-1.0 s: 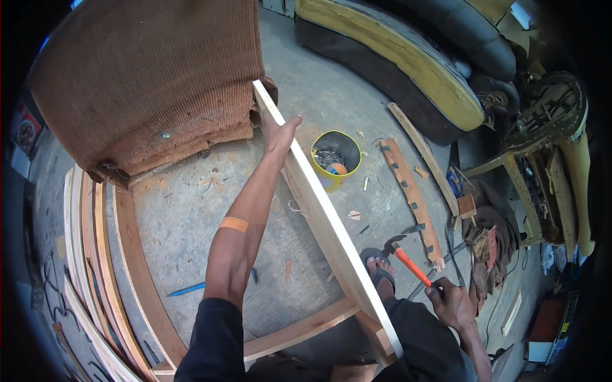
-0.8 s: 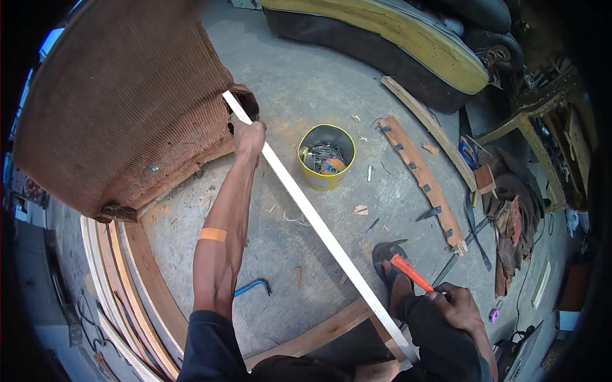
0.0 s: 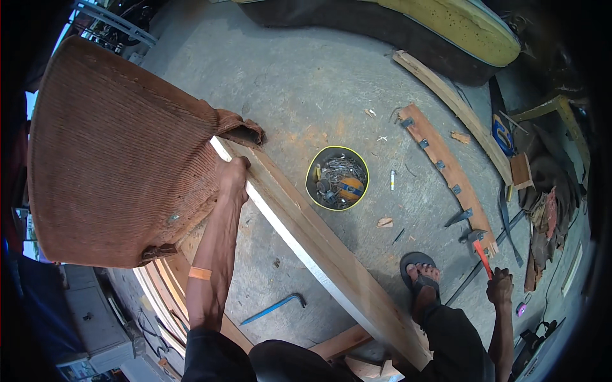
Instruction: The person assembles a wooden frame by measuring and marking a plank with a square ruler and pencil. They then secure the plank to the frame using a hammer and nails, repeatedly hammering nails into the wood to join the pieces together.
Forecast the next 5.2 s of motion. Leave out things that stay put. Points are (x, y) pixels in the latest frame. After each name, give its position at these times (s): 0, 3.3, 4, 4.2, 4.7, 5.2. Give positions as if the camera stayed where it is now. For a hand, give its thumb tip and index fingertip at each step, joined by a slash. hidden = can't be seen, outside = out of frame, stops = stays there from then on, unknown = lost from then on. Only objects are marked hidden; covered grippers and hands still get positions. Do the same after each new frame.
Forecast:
long pale wooden plank: (308, 256) (340, 237) (305, 268) (306, 262) (286, 226) (374, 306)
left hand: (244, 161)/(236, 148) (250, 141)/(227, 136) (220, 174)/(234, 166) (210, 184)/(228, 175) (219, 186)/(235, 186) (339, 317)/(335, 301)

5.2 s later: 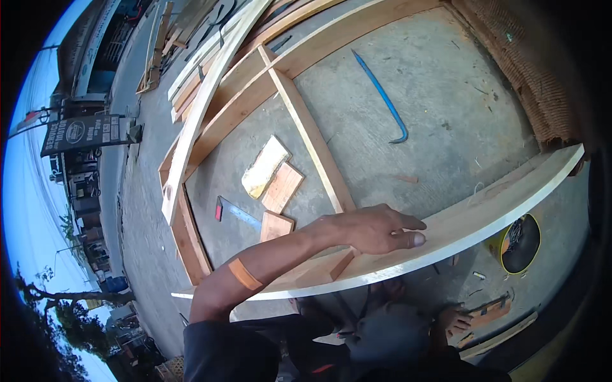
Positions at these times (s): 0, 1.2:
long pale wooden plank: (406, 258) (337, 274)
short reddish wooden block: (282, 187) (323, 194)
left hand: (420, 228)/(416, 207) (308, 232)/(295, 189)
right hand: (461, 293)/(475, 300) (337, 189)/(351, 156)

